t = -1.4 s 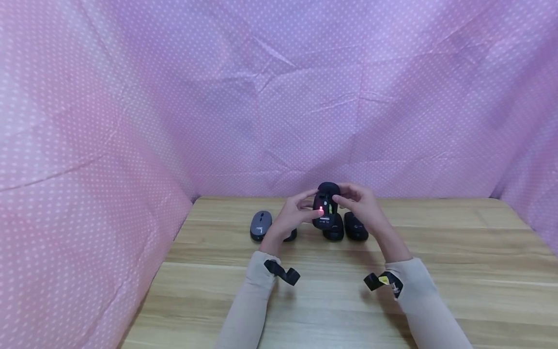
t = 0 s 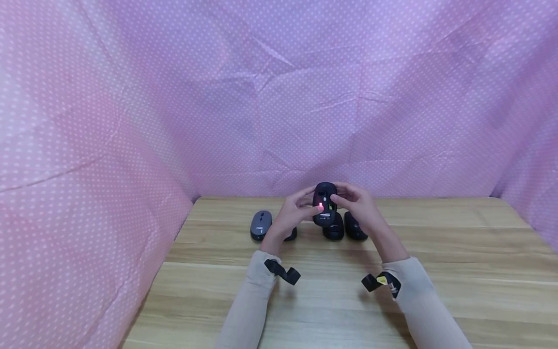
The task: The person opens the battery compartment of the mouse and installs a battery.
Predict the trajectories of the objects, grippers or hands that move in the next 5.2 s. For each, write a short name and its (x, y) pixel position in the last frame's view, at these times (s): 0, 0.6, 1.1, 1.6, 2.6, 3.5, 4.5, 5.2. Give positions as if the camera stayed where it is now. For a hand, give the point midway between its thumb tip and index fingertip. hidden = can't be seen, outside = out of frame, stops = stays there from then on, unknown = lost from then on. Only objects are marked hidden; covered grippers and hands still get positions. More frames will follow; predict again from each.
black wireless mouse with red sensor light: (324, 205) (323, 202) (322, 202) (322, 202) (324, 198) (323, 197) (328, 191) (329, 192)

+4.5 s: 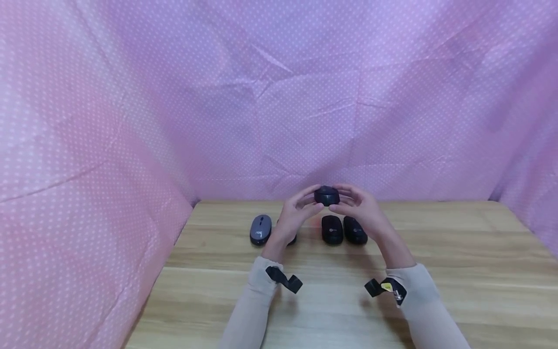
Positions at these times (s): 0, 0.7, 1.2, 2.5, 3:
black wireless mouse with red sensor light: (327, 196) (328, 196) (342, 198) (379, 225) (380, 229)
left hand: (319, 195) (324, 199) (339, 200) (380, 227) (380, 231)
right hand: (331, 196) (333, 198) (347, 200) (385, 229) (385, 232)

